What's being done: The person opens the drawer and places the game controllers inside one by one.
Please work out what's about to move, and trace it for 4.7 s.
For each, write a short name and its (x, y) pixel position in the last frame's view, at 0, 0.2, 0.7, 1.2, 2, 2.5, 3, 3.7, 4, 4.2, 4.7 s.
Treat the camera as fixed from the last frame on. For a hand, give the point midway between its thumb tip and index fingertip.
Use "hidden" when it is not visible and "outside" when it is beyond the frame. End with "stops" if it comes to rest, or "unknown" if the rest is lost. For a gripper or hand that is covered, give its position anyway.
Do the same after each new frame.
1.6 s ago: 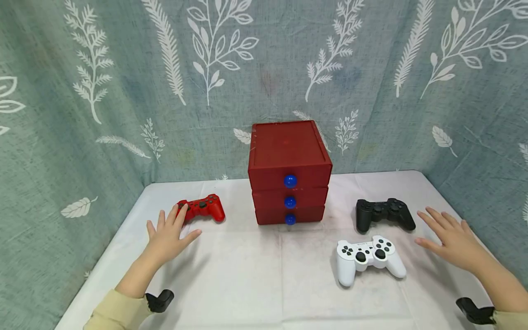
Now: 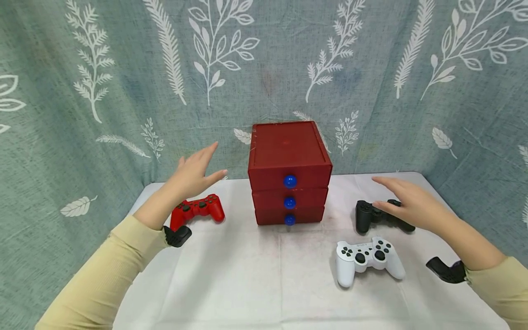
left hand: (214, 157) (221, 153) (238, 149) (247, 155) (247, 153) (247, 154) (248, 155) (249, 156) (249, 156) (249, 154) (248, 151)
right hand: (363, 191) (356, 189) (340, 191) (321, 191) (301, 185) (288, 184) (280, 183) stops

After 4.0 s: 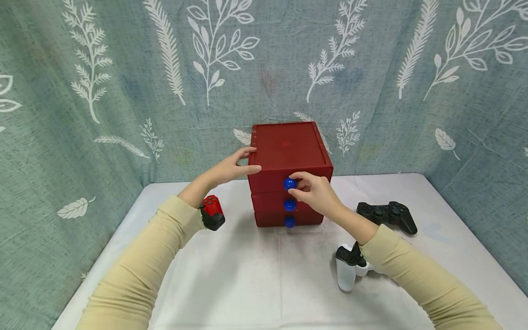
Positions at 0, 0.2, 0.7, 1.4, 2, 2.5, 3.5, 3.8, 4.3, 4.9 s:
red drawer with blue knob: (290, 182) (291, 182) (291, 182) (291, 184) (291, 189) (291, 195) (293, 209) (293, 213) (294, 221) (295, 222)
right hand: (279, 186) (279, 186) (279, 186) (280, 189) (280, 195) (281, 201) (283, 217) (282, 222) (283, 230) (284, 232)

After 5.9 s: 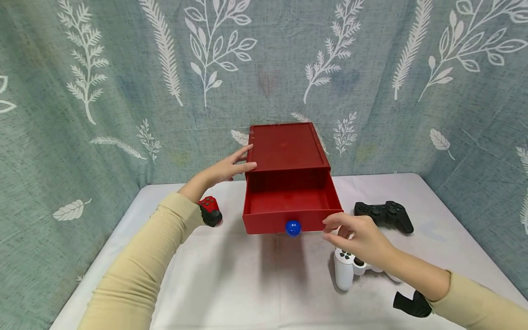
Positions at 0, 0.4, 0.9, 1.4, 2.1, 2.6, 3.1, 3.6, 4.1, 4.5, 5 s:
white game controller: (363, 261) (363, 261) (363, 261) (363, 261) (363, 261) (363, 261) (367, 256) (365, 252) (369, 238) (377, 220) (384, 206)
right hand: (313, 233) (332, 234) (343, 239) (354, 251) (363, 251) (363, 256) (361, 261) (363, 257) (369, 243) (375, 228) (384, 214)

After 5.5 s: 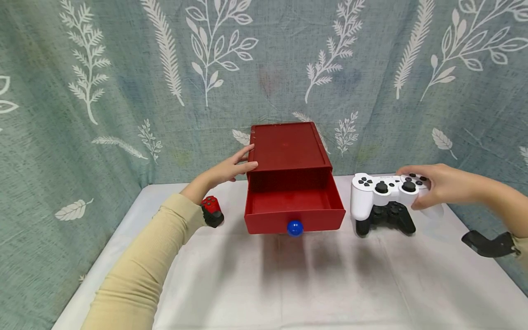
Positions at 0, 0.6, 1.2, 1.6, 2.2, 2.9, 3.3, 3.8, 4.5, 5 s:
white game controller: (394, 185) (383, 163) (346, 163) (323, 167) (299, 178) (283, 188) stops
right hand: (391, 191) (381, 171) (349, 168) (328, 169) (309, 178) (292, 190) (288, 193) (288, 198) (291, 192) (295, 191)

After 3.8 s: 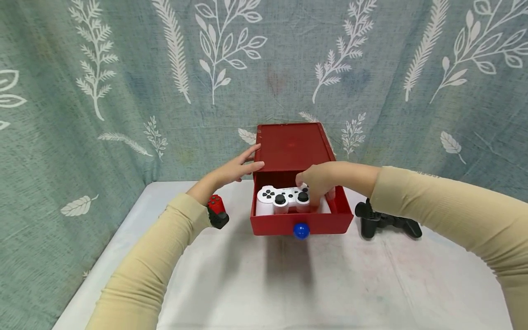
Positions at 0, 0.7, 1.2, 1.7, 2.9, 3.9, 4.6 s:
red drawer with blue knob: (301, 224) (301, 224) (301, 224) (301, 224) (302, 225) (300, 221) (301, 208)
right hand: (294, 198) (298, 193) (302, 192) (310, 195) (294, 236) (291, 229) (295, 213)

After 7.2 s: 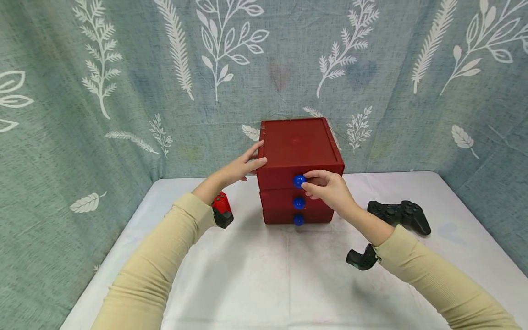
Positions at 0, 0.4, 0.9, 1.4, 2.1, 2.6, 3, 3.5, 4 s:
right hand: (292, 181) (296, 185) (298, 193) (296, 200) (291, 204) (287, 203) (287, 203) (287, 205) (288, 213)

